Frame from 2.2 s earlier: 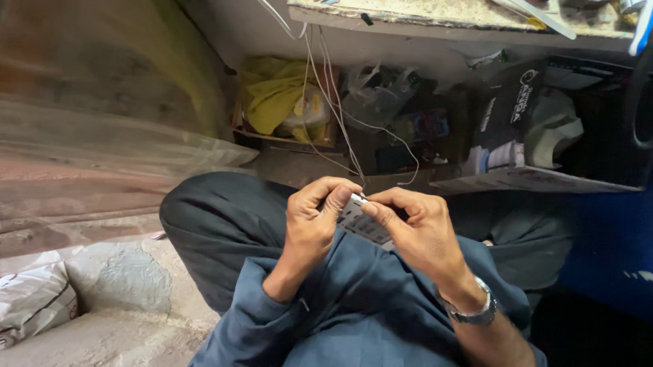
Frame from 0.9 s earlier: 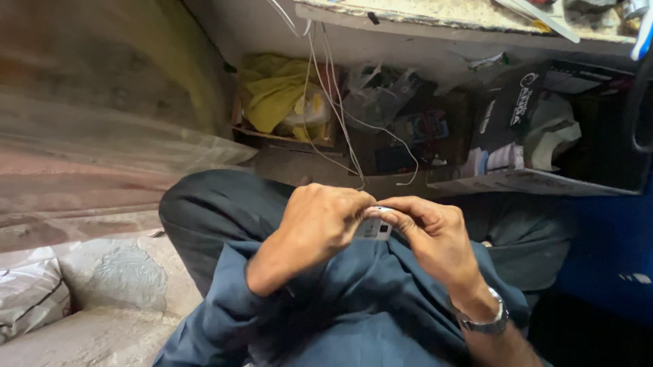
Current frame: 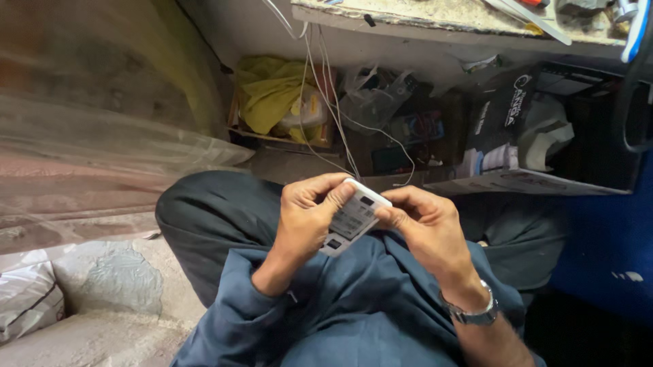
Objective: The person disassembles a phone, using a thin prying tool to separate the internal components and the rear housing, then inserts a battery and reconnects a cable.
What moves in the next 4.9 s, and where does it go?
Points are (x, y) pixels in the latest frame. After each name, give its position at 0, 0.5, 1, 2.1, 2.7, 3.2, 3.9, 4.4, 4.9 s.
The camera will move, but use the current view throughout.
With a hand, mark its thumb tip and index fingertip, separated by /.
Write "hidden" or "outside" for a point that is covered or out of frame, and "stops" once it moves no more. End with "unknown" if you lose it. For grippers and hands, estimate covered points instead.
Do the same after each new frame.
white smartphone without back cover: (352, 216) (346, 201) (336, 179) (360, 214) (273, 223) (266, 227) (267, 230) stops
left hand: (350, 187)/(356, 184) (321, 163)/(336, 162) (289, 152)/(306, 150) (337, 213)/(348, 191) (253, 240)/(256, 221) (245, 246)/(249, 227) (249, 238)/(245, 224) (251, 233)/(246, 225) (254, 235)/(247, 222)
right hand: (381, 211)/(375, 200) (369, 209)/(361, 196) (373, 208)/(364, 202) (386, 222)/(385, 194) (301, 222)/(302, 205) (291, 227)/(298, 212) (289, 230)/(294, 214) (288, 231)/(293, 216) (285, 227)/(287, 212)

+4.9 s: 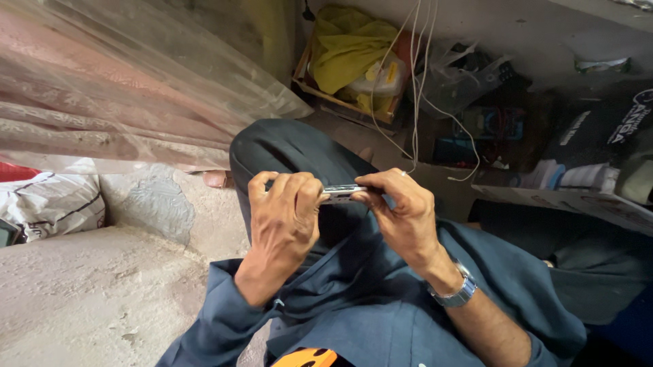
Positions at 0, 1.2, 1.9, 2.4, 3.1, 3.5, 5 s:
white smartphone without back cover: (334, 193) (332, 195) (331, 195) (329, 197) (323, 199) (345, 202) (412, 197)
left hand: (323, 192)/(322, 176) (329, 195)/(328, 168) (328, 198)/(324, 165) (320, 200)/(318, 188) (298, 200)/(297, 187) (329, 206)/(326, 182) (428, 196)/(424, 184)
right hand: (353, 193)/(360, 178) (356, 198)/(348, 190) (347, 198)/(348, 183) (347, 199)/(344, 186) (358, 197)/(357, 183) (387, 196)/(384, 191) (428, 200)/(431, 190)

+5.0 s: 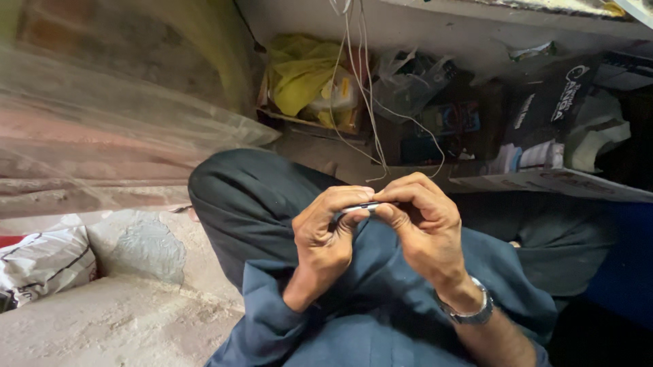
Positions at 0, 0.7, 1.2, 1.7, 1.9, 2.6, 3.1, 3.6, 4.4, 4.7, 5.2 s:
white smartphone without back cover: (357, 209) (364, 209) (360, 213) (357, 213) (352, 215) (380, 186) (391, 190) (398, 179) (401, 183) (409, 181) (376, 146)
left hand: (369, 207)/(364, 196) (365, 221)/(358, 199) (356, 216)/(356, 196) (332, 202)/(338, 188) (316, 196)/(329, 182) (358, 188)/(359, 174) (368, 208)/(380, 178) (364, 202)/(362, 181) (368, 208)/(379, 188) (390, 148)/(436, 161) (338, 111)/(402, 114)
right hand: (375, 209)/(376, 199) (385, 213)/(383, 194) (381, 216)/(380, 200) (366, 217)/(370, 205) (365, 228)/(363, 204) (406, 179)/(396, 170) (393, 201)/(394, 185) (439, 169)/(426, 158) (439, 152)/(426, 139) (429, 142)/(432, 114) outside

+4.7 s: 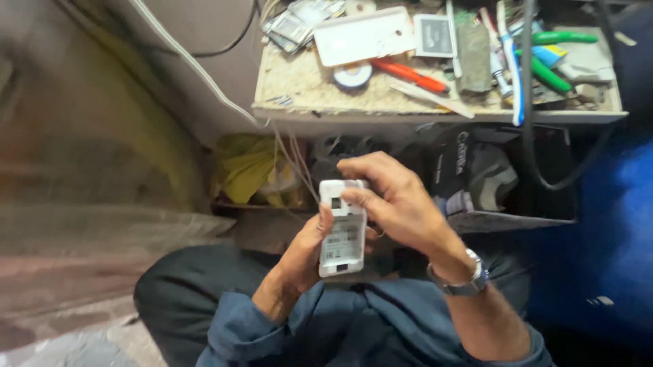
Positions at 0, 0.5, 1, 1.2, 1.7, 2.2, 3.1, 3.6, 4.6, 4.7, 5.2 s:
white smartphone without back cover: (342, 227) (312, 202) (310, 203) (312, 201) (314, 207) (323, 202) (324, 213) (326, 214) (328, 215) (328, 216) (323, 209)
thin silver-white screwdriver: (498, 71) (498, 71) (537, 27) (511, 12) (435, 45) (427, 101) (357, 197) (358, 198) (367, 192) (366, 189) (337, 192)
left hand: (319, 204)/(364, 203) (271, 181)/(328, 170) (287, 178)/(328, 173) (293, 179)/(320, 169) (302, 186)/(322, 177) (318, 188)/(288, 154) (320, 195)/(325, 189) (324, 197)/(327, 191) (330, 201)/(333, 189) (330, 202)/(332, 190) (323, 203)/(326, 190)
right hand: (347, 193)/(344, 170) (495, 85)/(511, 70) (552, 39)/(567, 36) (526, 24)/(534, 5) (437, 42)/(444, 34) (432, 102)/(432, 99) (371, 195)/(365, 187) (370, 198)/(364, 187) (379, 194)/(375, 183) (378, 193)/(375, 180) (341, 198)/(345, 180)

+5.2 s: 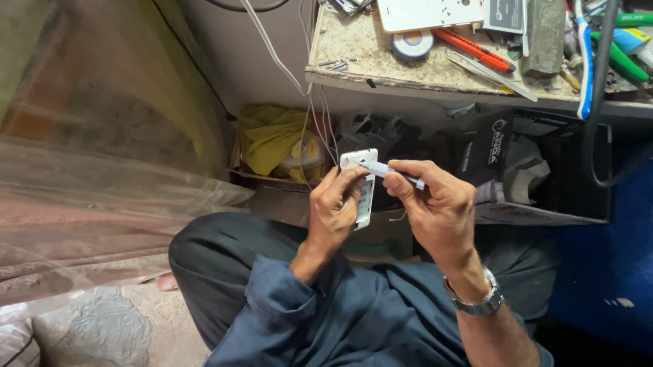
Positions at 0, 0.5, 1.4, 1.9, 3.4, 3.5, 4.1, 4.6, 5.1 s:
white smartphone without back cover: (360, 188) (354, 177) (354, 169) (376, 145) (345, 136) (345, 137) (339, 156) (337, 163) (348, 186)
thin silver-white screwdriver: (386, 171) (384, 173) (379, 180) (418, 138) (373, 128) (375, 132) (347, 160) (359, 159) (368, 149)
left hand: (360, 181)/(366, 169) (353, 191)/(362, 166) (352, 193)/(362, 168) (379, 183)/(382, 154) (349, 171)/(348, 143) (350, 175)/(348, 142) (335, 185)/(341, 159) (337, 172)/(328, 166) (348, 184)/(329, 163)
right hand: (387, 178)/(392, 161) (381, 179)/(392, 167) (383, 176)/(386, 166) (416, 145)/(426, 134) (376, 127)/(385, 124) (369, 133)/(381, 125) (351, 159)/(352, 151) (346, 162)/(356, 148) (349, 150)/(359, 141)

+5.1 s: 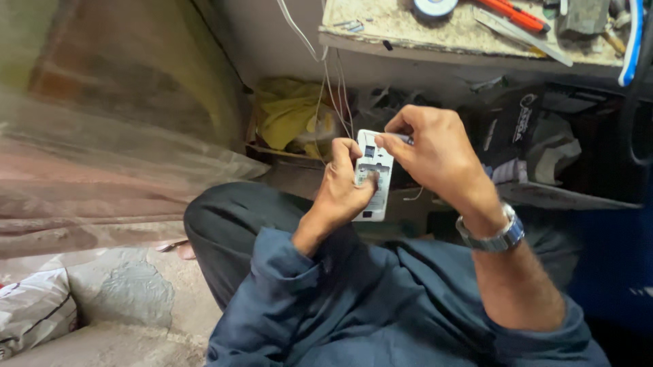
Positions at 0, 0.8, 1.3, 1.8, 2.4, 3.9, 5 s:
white smartphone without back cover: (373, 175) (375, 183) (368, 173) (366, 169) (353, 175) (354, 169) (353, 167)
thin silver-white screwdriver: (399, 138) (396, 132) (397, 144) (398, 140) (442, 120) hidden hidden
flat gray phone battery: outside outside outside outside outside hidden (362, 188)
left hand: (374, 173)/(355, 151) (375, 168)/(347, 120) (370, 159)/(359, 128) (366, 156)/(358, 124) (341, 149)/(349, 136) (325, 136)/(358, 118) (317, 135)/(355, 121)
right hand: (379, 138)/(390, 128) (380, 134)/(391, 124) (379, 144)/(392, 132) (386, 143)/(390, 127) (448, 121)/(434, 115) (640, 7)/(642, 4) (380, 209)/(380, 198)

